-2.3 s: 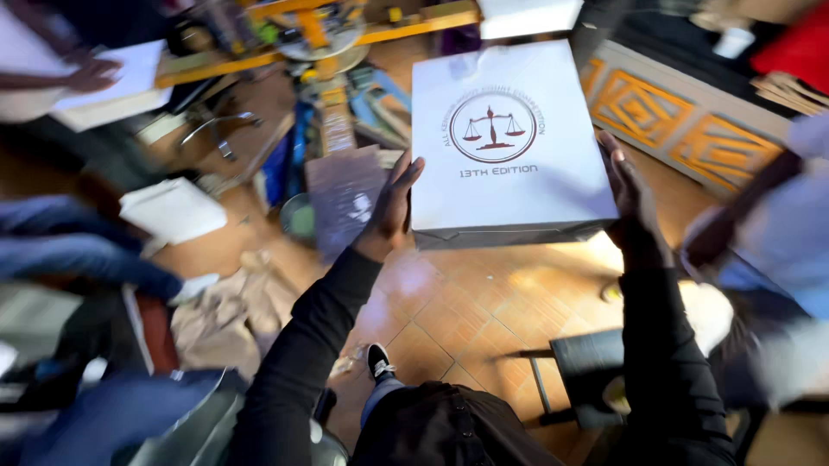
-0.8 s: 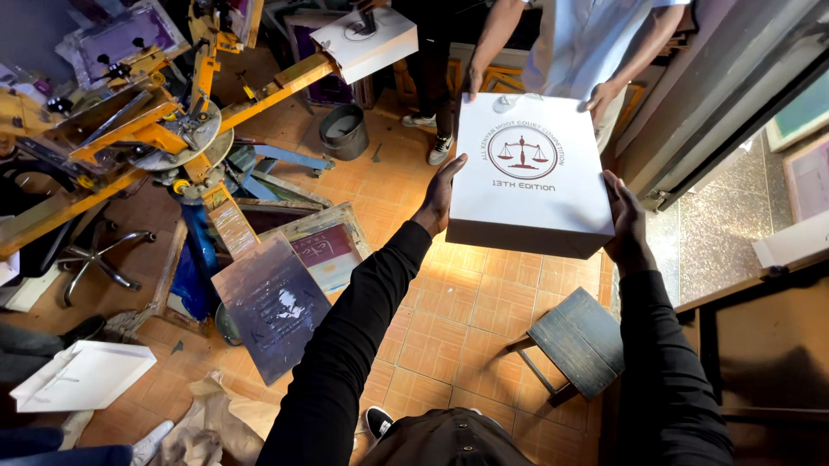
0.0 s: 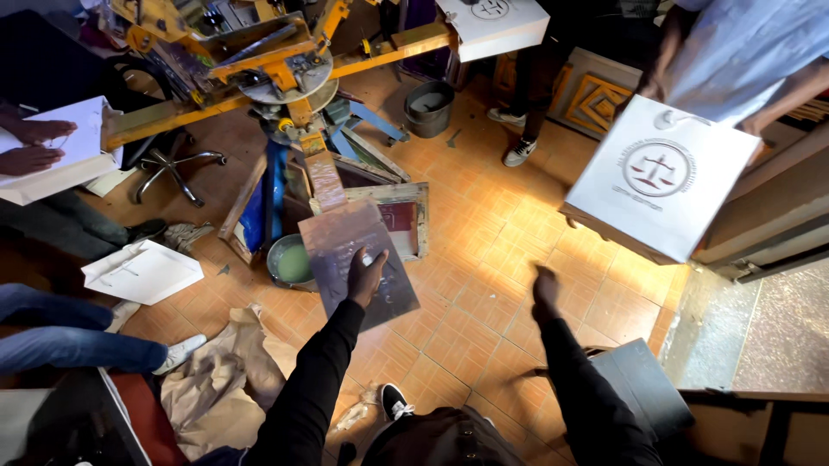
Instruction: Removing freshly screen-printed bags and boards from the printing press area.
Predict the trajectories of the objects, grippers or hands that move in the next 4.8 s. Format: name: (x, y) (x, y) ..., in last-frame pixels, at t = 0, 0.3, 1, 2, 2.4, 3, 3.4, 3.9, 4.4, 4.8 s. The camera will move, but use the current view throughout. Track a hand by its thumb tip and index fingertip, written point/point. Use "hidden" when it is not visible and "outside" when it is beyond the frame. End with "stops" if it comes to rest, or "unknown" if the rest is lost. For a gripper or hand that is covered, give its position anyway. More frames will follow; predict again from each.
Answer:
white paper bag with scales logo: (495, 23) (495, 23) (495, 23) (495, 23) (495, 23) (495, 23) (495, 23) (466, 204) (418, 254) (395, 278)
left hand: (393, 251)/(369, 248) (375, 301)/(355, 281) (373, 311)/(348, 276) (358, 302)/(334, 281) (330, 290)/(297, 280) (310, 295)/(291, 298) (369, 273)/(351, 274) (444, 229)/(422, 226) (387, 253)/(369, 243) (348, 277)/(335, 278)
right hand: (536, 266)/(538, 265) (405, 281)/(419, 259) (386, 304)/(402, 266) (372, 312)/(390, 274) (371, 320)/(374, 292) (381, 276)/(385, 258) (444, 216)/(454, 197) (502, 195)/(508, 176) (427, 219)/(423, 206) (372, 220)/(369, 205)

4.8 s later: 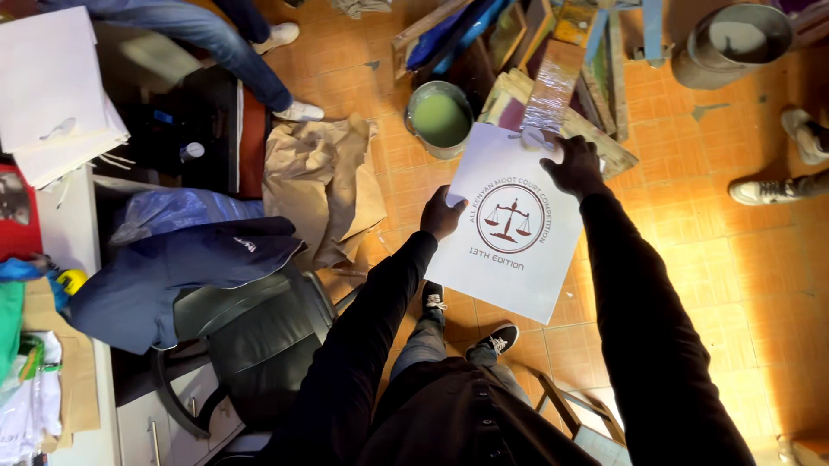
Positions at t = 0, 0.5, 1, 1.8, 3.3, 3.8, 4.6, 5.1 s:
white paper bag with scales logo: (508, 223) (494, 209) (503, 195) (508, 207) (685, 375) outside outside outside
left hand: (469, 200)/(457, 186) (455, 186)/(450, 182) (454, 174)/(460, 180) (459, 179)/(461, 184) outside/(622, 368) outside/(807, 396) outside (742, 430)/(698, 413)
right hand: (542, 162)/(554, 140) (519, 135)/(541, 127) (520, 125)/(532, 125) (569, 130)/(602, 114) outside/(809, 408) outside outside outside

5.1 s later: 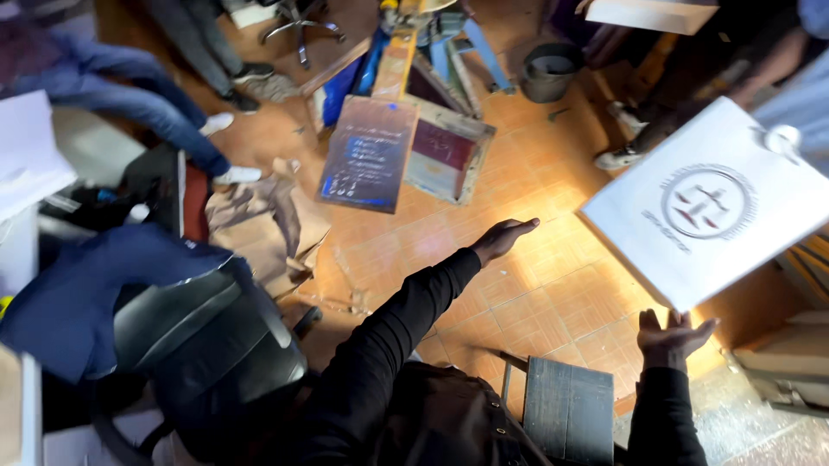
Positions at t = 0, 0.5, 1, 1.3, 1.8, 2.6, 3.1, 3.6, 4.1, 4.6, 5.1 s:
white paper bag with scales logo: (650, 13) (650, 13) (650, 13) (650, 13) (650, 13) (650, 13) (650, 13) (650, 13) (650, 13) (456, 151) (411, 161)
yellow rotating screen-printing carousel with platens: (412, 10) (412, 10) outside outside outside outside (421, 36) stops
left hand: (539, 220)/(526, 238) (460, 194)/(434, 206) (399, 181)/(378, 165) (387, 200)/(378, 169) (390, 198)/(378, 166) (354, 174)/(339, 154) (345, 173)/(327, 160) (414, 183)/(397, 177) (484, 182)/(464, 178) (427, 174)/(406, 163) (364, 160)/(359, 164)
right hand: (720, 322)/(685, 317) (634, 243)/(602, 243) (469, 230)/(484, 217) (392, 216)/(408, 192) (381, 219)/(392, 190) (361, 210)/(367, 187) (399, 194)/(409, 174) (482, 169)/(497, 153) (552, 176)/(570, 165) (466, 142)/(473, 126) (417, 112)/(426, 108)

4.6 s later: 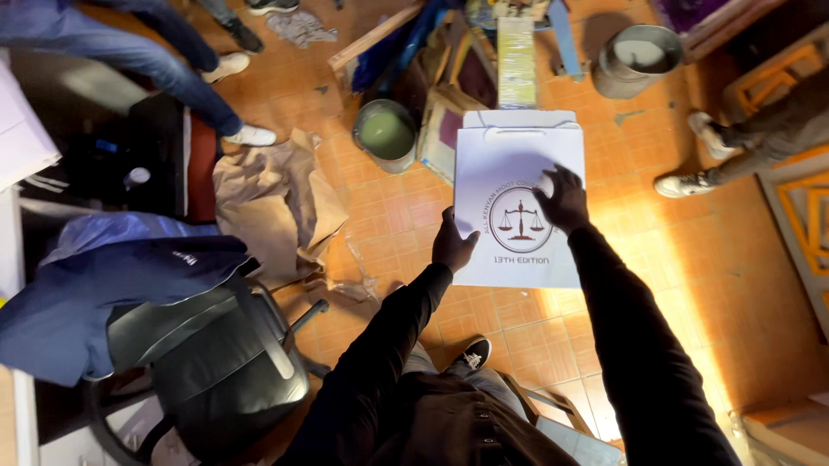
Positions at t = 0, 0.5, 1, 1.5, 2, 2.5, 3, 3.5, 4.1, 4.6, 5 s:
white paper bag with scales logo: (518, 205) (471, 209) (461, 202) (460, 213) (448, 216) (451, 221) (452, 201) (424, 229) (468, 263) (638, 277) (680, 329)
left hand: (479, 232)/(454, 208) (404, 197)/(397, 194) (387, 179)/(387, 183) (442, 126)/(439, 102) (452, 110)/(439, 111) (450, 103)/(440, 92) (394, 138)/(397, 141) (351, 231)/(349, 224) (369, 388)/(384, 317) (592, 322)/(563, 273) (664, 321)/(638, 277)
right hand: (532, 190)/(544, 169) (477, 135)/(488, 127) (466, 120)/(471, 117) (466, 127)/(473, 120) (460, 121)/(466, 119) (472, 117)/(480, 109) (500, 165)/(500, 164) (466, 240)/(474, 229) (595, 338)/(538, 321) (804, 452)/(756, 381) (807, 460)/(769, 406)

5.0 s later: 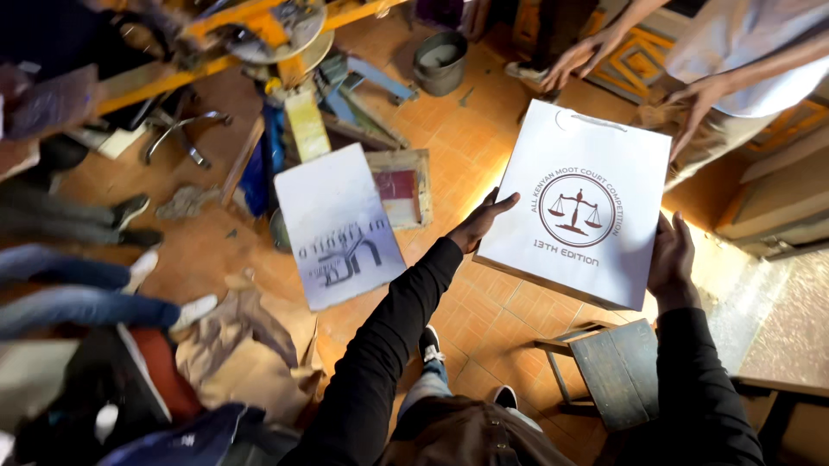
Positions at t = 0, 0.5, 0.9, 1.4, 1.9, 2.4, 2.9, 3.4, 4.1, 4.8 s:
white paper bag with scales logo: (578, 205) (585, 188) (665, 156) hidden hidden hidden hidden hidden hidden hidden
yellow rotating screen-printing carousel with platens: (275, 26) (275, 26) (275, 26) (257, 30) (229, 35) (230, 33) (241, 29) (250, 29) (276, 44) (276, 44)
left hand: (516, 195)/(498, 185) (526, 173)/(526, 164) (475, 203)/(458, 200) (374, 255)/(351, 250) (375, 285)/(346, 254) (368, 288)/(340, 257) (363, 291)/(335, 259) (346, 299)/(320, 265) (296, 276)/(287, 273) (351, 261)/(345, 259)
right hand: (675, 211)/(636, 199) (678, 207)/(644, 194) (678, 226)/(669, 219) (469, 249)/(479, 243) (372, 276)/(381, 238) (365, 278)/(376, 241) (364, 285)/(371, 243) (355, 293)/(354, 254) (387, 265)/(391, 250) (446, 208)/(450, 198)

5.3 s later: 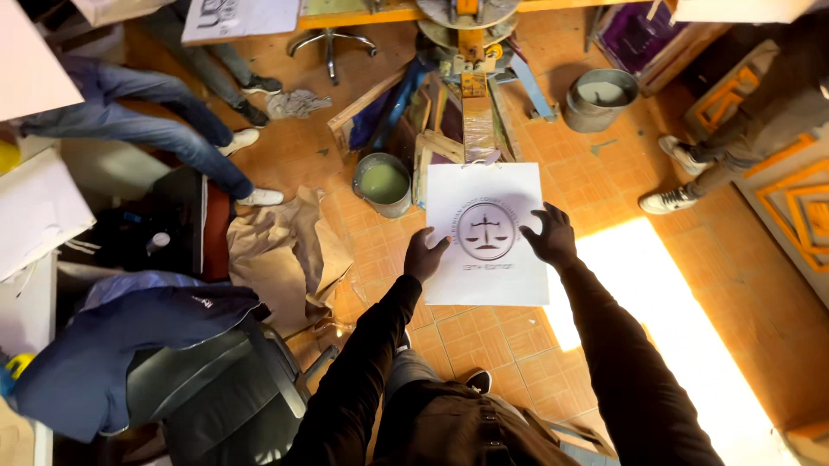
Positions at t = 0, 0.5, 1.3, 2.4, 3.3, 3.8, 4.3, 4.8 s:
white paper bag with scales logo: (486, 233) (440, 245) (436, 249) (414, 282) (537, 247) (664, 296) (728, 329) (783, 359)
left hand: (451, 238)/(435, 230) (421, 188)/(413, 168) (421, 162)/(417, 162) (357, 254)/(351, 261) (474, 329)/(462, 278) (610, 287)/(596, 283) (685, 287)/(678, 277) (785, 309)/(755, 298)
right hand: (521, 228)/(533, 211) (459, 188)/(470, 163) (448, 166)/(452, 169) (457, 251)/(460, 248) (697, 360)/(635, 315) outside/(800, 396) outside outside

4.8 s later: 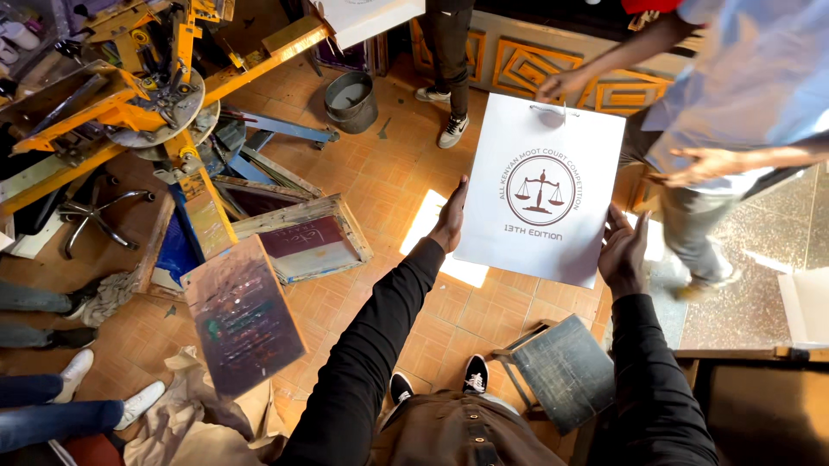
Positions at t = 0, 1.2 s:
white paper bag with scales logo: (540, 189) (581, 123)
left hand: (464, 174)/(464, 176) (406, 201)/(398, 206)
right hand: (651, 211)/(607, 200) (617, 197)/(617, 209)

